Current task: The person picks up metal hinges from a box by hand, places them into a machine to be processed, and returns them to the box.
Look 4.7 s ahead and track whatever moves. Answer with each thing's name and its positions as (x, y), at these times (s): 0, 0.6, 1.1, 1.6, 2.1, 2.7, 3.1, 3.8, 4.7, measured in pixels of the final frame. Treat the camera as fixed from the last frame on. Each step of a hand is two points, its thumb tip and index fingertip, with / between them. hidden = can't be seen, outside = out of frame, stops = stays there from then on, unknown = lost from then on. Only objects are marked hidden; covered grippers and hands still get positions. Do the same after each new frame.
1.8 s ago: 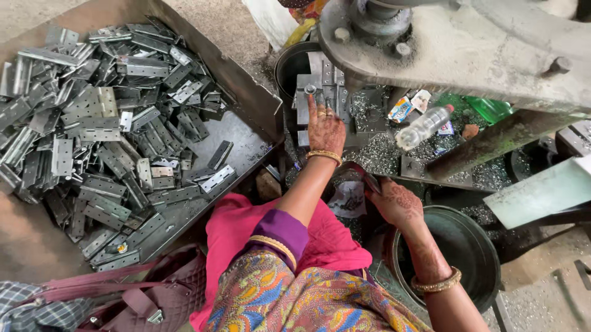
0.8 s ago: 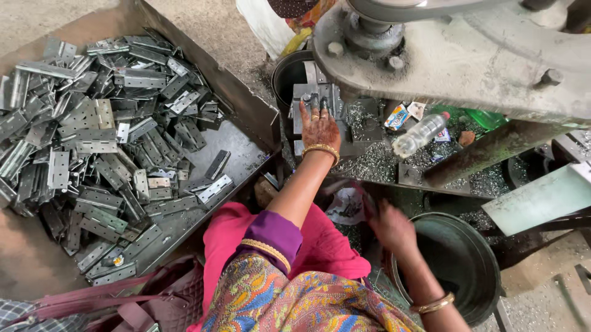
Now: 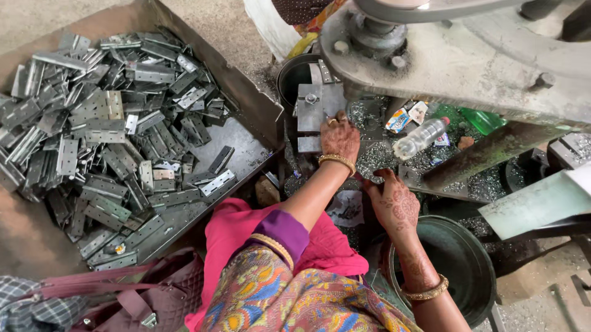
curved machine lever handle: (363, 182) (371, 199) (371, 206) (372, 207) (368, 209) (372, 179) (375, 185) (366, 169) (365, 186)
steel hinge with holes: (338, 118) (331, 117) (325, 110) (323, 105) (320, 105) (333, 96) stops
shiny silver hinge: (217, 183) (217, 183) (217, 183) (217, 183) (217, 183) (205, 177) (224, 176) (349, 171) (334, 124)
left hand: (349, 132)/(345, 123) (342, 143)/(338, 134) (339, 135)/(335, 125) (339, 129)/(334, 120) (337, 124)/(330, 113) (230, 163)/(222, 154) (237, 168)/(229, 163) (351, 171)/(346, 159) (336, 142)/(330, 141)
right hand: (367, 184)/(378, 175) (368, 211)/(380, 204) (369, 212)/(383, 208) (371, 218)/(384, 213) (368, 223)/(381, 216) (386, 170)/(403, 161) (394, 183)/(398, 176) (370, 183)/(372, 167) (359, 200)/(371, 182)

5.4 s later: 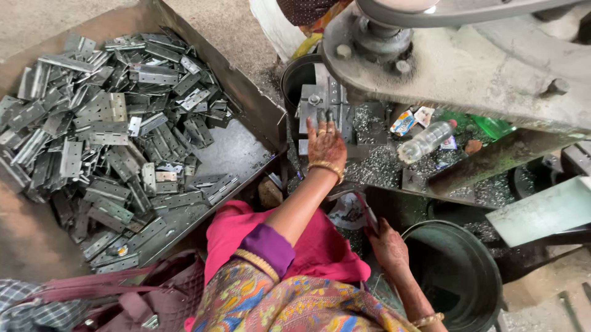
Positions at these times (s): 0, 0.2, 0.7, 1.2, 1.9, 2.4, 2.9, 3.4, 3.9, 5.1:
curved machine lever handle: (369, 215) (370, 210) (370, 199) (373, 197) (368, 182) (370, 217) (372, 210) (374, 213) (383, 224) (380, 181)
shiny silver hinge: (331, 117) (330, 118) (331, 112) (334, 101) hidden hidden hidden hidden hidden hidden
dark steel hinge: hidden hidden hidden hidden (342, 135) (335, 130) (334, 118) (335, 114) (344, 118) (347, 118)
left hand: (339, 138)/(334, 127) (337, 141)/(334, 132) (336, 132)/(332, 125) (337, 134)/(334, 123) (344, 150)/(340, 145) (340, 148)/(336, 139) (342, 142)/(339, 134) (342, 136)/(337, 129) (337, 144)/(335, 130) unknown
right hand: (366, 226)/(379, 218) (366, 220)/(379, 211) (367, 217)/(387, 202) (370, 207)/(385, 192) (371, 185)/(383, 173) (364, 226)/(379, 223) (365, 227)/(374, 210) (369, 224)/(376, 205) (376, 237)/(391, 228) (374, 177)/(387, 174)

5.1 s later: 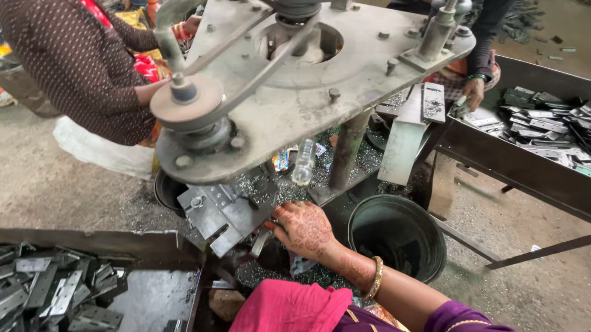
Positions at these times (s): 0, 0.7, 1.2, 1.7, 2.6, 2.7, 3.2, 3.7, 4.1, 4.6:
curved machine lever handle: (275, 224) hidden hidden hidden (279, 228) (277, 225) (274, 232) (259, 264) (243, 260) (286, 231)
grey steel hinge: hidden hidden hidden hidden (224, 211) (224, 206) (200, 195) (173, 248) (181, 237) (223, 198)
right hand: (268, 226)/(276, 215) (258, 245)/(268, 236) (260, 253)/(265, 242) (257, 252)/(263, 239) (280, 240)/(280, 218) (280, 237)/(280, 216) (292, 246)/(297, 233) (278, 277)/(279, 263) (258, 278)/(267, 257) (288, 244)/(292, 223)

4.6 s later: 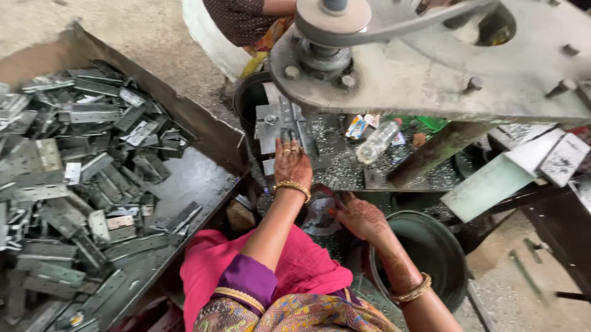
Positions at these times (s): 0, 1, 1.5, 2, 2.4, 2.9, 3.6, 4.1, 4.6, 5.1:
curved machine lever handle: (336, 198) (337, 194) (339, 195) (345, 198) (338, 197) (340, 199) (350, 196) (341, 191) (337, 194) (354, 203)
grey steel hinge: (295, 136) (285, 118) hidden hidden hidden hidden hidden hidden hidden hidden
left hand: (304, 156)/(298, 148) (298, 145)/(291, 134) (314, 159)/(306, 145) (325, 145)/(326, 146) (314, 169)/(307, 161) (227, 240)/(202, 225) (218, 231)/(198, 227) (202, 229)/(182, 222) (205, 230)/(186, 225) (207, 234)/(189, 230)
right hand: (333, 211)/(345, 195) (342, 212)/(354, 203) (349, 195)/(359, 183) (349, 187)/(356, 180) (347, 191)/(352, 183) (359, 188)/(361, 184) (368, 199)/(375, 191) (354, 192)/(371, 165) (342, 193)/(351, 169) (365, 206)/(379, 193)

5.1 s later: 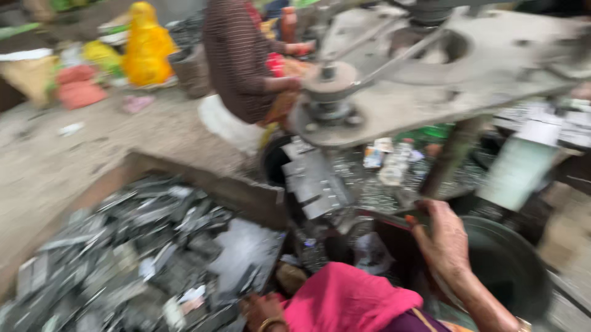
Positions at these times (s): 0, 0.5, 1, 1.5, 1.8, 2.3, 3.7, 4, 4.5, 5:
curved machine lever handle: (397, 220) (408, 221) (398, 219) (398, 217) (400, 218) (394, 215) (378, 212) stops
left hand: (273, 293)/(256, 294) (270, 284)/(252, 280) (273, 283)/(261, 284) (270, 288)/(255, 286) (272, 287)/(254, 284) stops
right hand: (408, 220)/(416, 206) (421, 239)/(423, 247) (420, 229)/(413, 228) (420, 228)/(414, 236) (426, 226)/(421, 235) (415, 228)/(414, 239) (392, 206)/(395, 203) stops

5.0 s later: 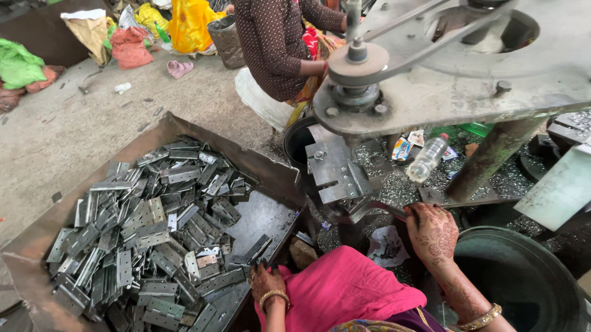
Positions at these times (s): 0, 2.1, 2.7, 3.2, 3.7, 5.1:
curved machine lever handle: (395, 212) (405, 225) (398, 227) (393, 229) (391, 223) (388, 231)
left hand: (275, 269)/(261, 264) (284, 255)/(304, 219) (389, 252)/(384, 225) (359, 228)/(346, 213) (359, 198)/(348, 193) (353, 208)/(341, 199)
right hand: (408, 212)/(411, 208) (422, 227)/(422, 219) (417, 235)/(420, 230) (412, 242)/(413, 233) (399, 235)/(398, 219) (390, 244)/(402, 233)

